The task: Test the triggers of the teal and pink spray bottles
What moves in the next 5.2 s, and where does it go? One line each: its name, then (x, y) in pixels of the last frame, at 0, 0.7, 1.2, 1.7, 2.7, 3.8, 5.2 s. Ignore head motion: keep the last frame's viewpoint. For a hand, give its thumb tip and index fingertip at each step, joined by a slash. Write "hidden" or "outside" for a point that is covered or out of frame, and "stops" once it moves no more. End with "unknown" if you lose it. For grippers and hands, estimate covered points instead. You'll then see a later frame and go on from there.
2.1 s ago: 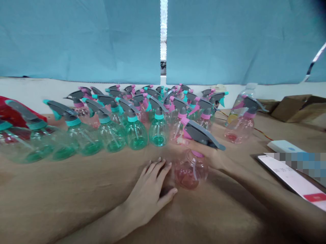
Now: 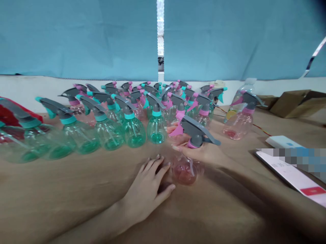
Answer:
right hand: (175, 145)/(178, 145) (173, 147)/(175, 147) (169, 150)/(174, 147) (178, 148)/(179, 148) unknown

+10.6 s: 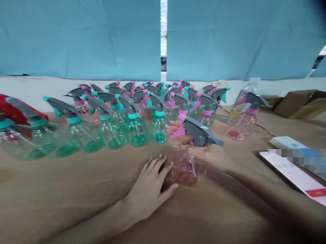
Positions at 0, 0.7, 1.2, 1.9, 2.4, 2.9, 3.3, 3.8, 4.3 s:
pink spray bottle with grey head: (192, 158) hidden hidden (194, 156) (237, 145) (230, 122) (225, 119) stops
left hand: (175, 186)/(172, 167) (175, 185)/(172, 167) (175, 185)/(172, 166) (175, 182)/(173, 166) (205, 177)/(201, 160) (220, 168)/(217, 154) stops

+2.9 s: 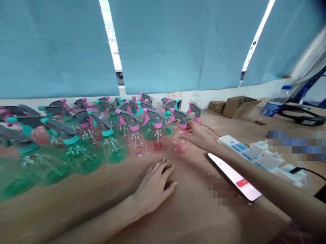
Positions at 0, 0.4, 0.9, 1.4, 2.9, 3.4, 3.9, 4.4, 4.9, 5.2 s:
pink spray bottle with grey head: (195, 118) (195, 118) (195, 118) (195, 118) hidden (163, 182) (110, 219) (99, 215) (103, 199) (104, 194)
left hand: (175, 183)/(174, 168) (176, 182)/(175, 166) (176, 182)/(175, 167) (176, 181)/(175, 167) (178, 176)/(178, 164) (169, 205)/(159, 164) (138, 230)/(133, 185) (133, 232)/(131, 181) (131, 218)/(130, 185) (131, 217)/(132, 188)
right hand: (179, 136)/(184, 128) (175, 130)/(181, 125) (173, 129)/(180, 125) (179, 134)/(183, 125) unknown

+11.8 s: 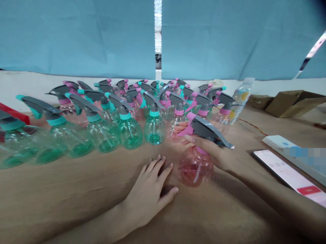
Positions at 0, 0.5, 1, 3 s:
right hand: (186, 137)/(191, 144) (189, 139)/(194, 142) (188, 149)/(191, 149) unknown

